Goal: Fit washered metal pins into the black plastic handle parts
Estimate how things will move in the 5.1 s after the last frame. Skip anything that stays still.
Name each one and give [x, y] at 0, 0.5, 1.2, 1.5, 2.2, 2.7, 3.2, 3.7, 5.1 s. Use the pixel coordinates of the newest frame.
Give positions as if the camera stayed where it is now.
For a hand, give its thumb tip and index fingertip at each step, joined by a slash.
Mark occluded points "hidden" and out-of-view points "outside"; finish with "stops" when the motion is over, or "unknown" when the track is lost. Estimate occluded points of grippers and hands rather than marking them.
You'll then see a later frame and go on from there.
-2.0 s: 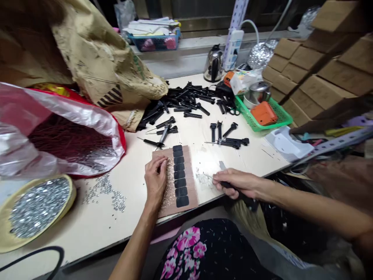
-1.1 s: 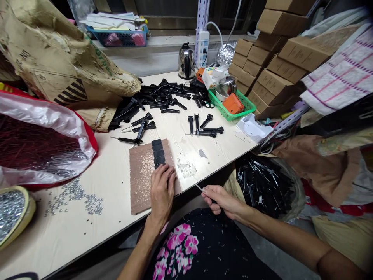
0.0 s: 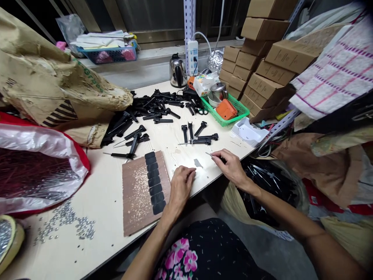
black plastic handle with metal pin: [223, 159] [232, 163] [229, 161] [230, 161] [198, 170] [164, 178] [168, 177] [165, 178] [159, 175]
left hand: [195, 172]/[197, 170] [208, 173]/[210, 173] [207, 169]/[210, 168] [207, 169]/[211, 166] [177, 163]/[177, 164] [145, 175]/[147, 172] [144, 178]/[146, 173] [146, 177]/[146, 173] [131, 177]/[139, 173]
right hand: [214, 158]/[211, 157] [223, 160]/[219, 159] [221, 159]/[217, 158] [221, 159]/[218, 158] [192, 169]/[184, 164] [161, 175]/[153, 173] [156, 177]/[155, 175] [154, 177]/[154, 175] [153, 174]/[153, 174]

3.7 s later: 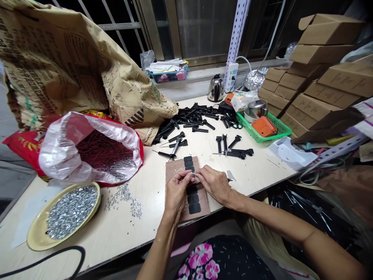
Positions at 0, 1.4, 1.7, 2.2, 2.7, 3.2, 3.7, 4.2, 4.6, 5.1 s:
black plastic handle with metal pin: [213, 178] [206, 174] [210, 164] [212, 177] [208, 180] [226, 157] [229, 161] [233, 165] [236, 168] [236, 168]
black plastic handle with metal pin: [166, 155] [166, 155] [166, 155] [166, 155] [166, 155] [166, 155] [162, 152] [159, 148] [170, 178] [168, 192]
left hand: [193, 174]/[191, 171] [181, 172]/[184, 170] [176, 173]/[174, 167] [177, 176]/[173, 166] [175, 177]/[172, 167] [173, 179]/[170, 169] [147, 199]/[148, 192] [136, 214]/[142, 208] [139, 211]/[143, 213] [138, 199]/[138, 201]
right hand: [198, 175]/[197, 175] [196, 173]/[194, 173] [199, 162]/[200, 164] [203, 178]/[202, 180] [201, 186]/[202, 188] [214, 157]/[213, 155] [154, 157]/[158, 155] [149, 150]/[148, 150] [159, 181]/[157, 180] [154, 197]/[148, 196]

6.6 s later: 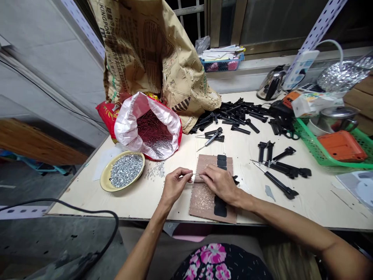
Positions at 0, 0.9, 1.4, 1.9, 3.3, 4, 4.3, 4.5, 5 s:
black plastic handle with metal pin: [220, 178] [222, 173] [224, 172] [229, 170] [245, 163] [246, 171] [247, 174] stops
left hand: [193, 173]/[193, 173] [202, 166]/[200, 163] [206, 165]/[203, 163] [213, 167]/[213, 163] [212, 166]/[212, 158] [209, 165]/[208, 158] [179, 174]/[180, 169] [167, 189]/[169, 184] [176, 192]/[178, 190]
right hand: [202, 176]/[200, 176] [211, 170]/[209, 171] [213, 168]/[211, 170] [220, 167]/[218, 170] [235, 160]/[232, 161] [236, 171]/[233, 170] [236, 175]/[233, 173] stops

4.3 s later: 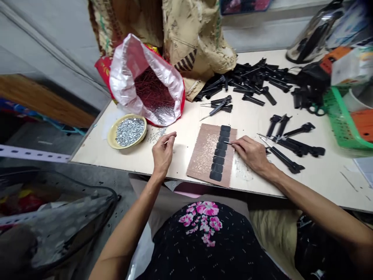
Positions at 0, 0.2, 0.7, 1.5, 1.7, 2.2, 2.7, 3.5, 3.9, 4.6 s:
black plastic handle with metal pin: [247, 148] [246, 148] [244, 148] [220, 159] [228, 156] [240, 149] [246, 147] [251, 139] [247, 147] [252, 139]
left hand: [176, 139]/[178, 135] [164, 152]/[166, 148] [173, 156]/[176, 155] [193, 150]/[193, 149] [198, 147]/[197, 146] [210, 141]/[208, 138] [217, 137]/[216, 136] [213, 134]/[212, 127] [212, 138]/[212, 130] [213, 138]/[214, 131]
right hand: [235, 147]/[232, 145] [234, 146]/[232, 143] [232, 147]/[229, 143] [205, 155]/[200, 152] [212, 152]/[207, 149] [221, 145]/[217, 143] [227, 141]/[224, 141] [234, 133]/[234, 134] [233, 145]/[233, 150] [236, 136]/[237, 139]

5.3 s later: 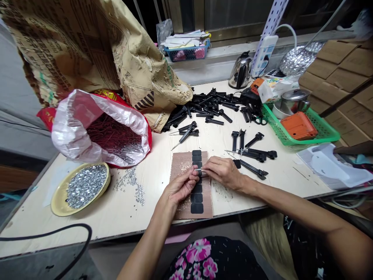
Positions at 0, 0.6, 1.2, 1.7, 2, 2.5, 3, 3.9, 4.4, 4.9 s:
black plastic handle with metal pin: [221, 166] [229, 167] [227, 172] [226, 174] [225, 173] [225, 173] [220, 173] [219, 171] [221, 171] [225, 171]
left hand: [194, 170]/[196, 168] [200, 173]/[201, 171] [201, 171]/[203, 163] [198, 169]/[200, 168] [201, 170]/[204, 170] [201, 167]/[203, 171] [195, 165]/[198, 165] [193, 166]/[196, 168] [196, 167]/[197, 170] [197, 168]/[198, 174]
right hand: [206, 171]/[204, 171] [213, 174]/[209, 175] [212, 169]/[210, 168] [210, 170]/[207, 169] [211, 171]/[207, 171] [208, 169]/[205, 169] [206, 171]/[199, 167] [204, 170]/[199, 168] [206, 170]/[200, 168] [207, 171]/[204, 171]

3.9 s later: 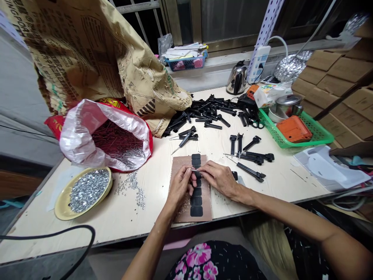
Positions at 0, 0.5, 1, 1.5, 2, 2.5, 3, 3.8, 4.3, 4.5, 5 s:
black plastic handle with metal pin: [217, 173] [219, 173] [223, 174] [222, 175] [213, 173] [212, 173] [218, 171] [222, 168] [221, 161] [218, 164] [216, 178]
left hand: [192, 169]/[195, 171] [195, 170]/[196, 173] [196, 171]/[197, 177] [196, 172]/[199, 171] [193, 171]/[196, 168] [194, 169]/[196, 170] [194, 169]/[193, 178] [183, 165]/[188, 167] [179, 169]/[181, 163] stops
right hand: [203, 173]/[198, 171] [204, 173]/[199, 171] [206, 174]/[203, 174] [205, 173]/[204, 174] [202, 170]/[200, 172] [201, 171]/[199, 174] [202, 171]/[198, 171] [205, 165]/[205, 165] [206, 174]/[208, 179] [205, 184]/[207, 191] [200, 186]/[204, 188]

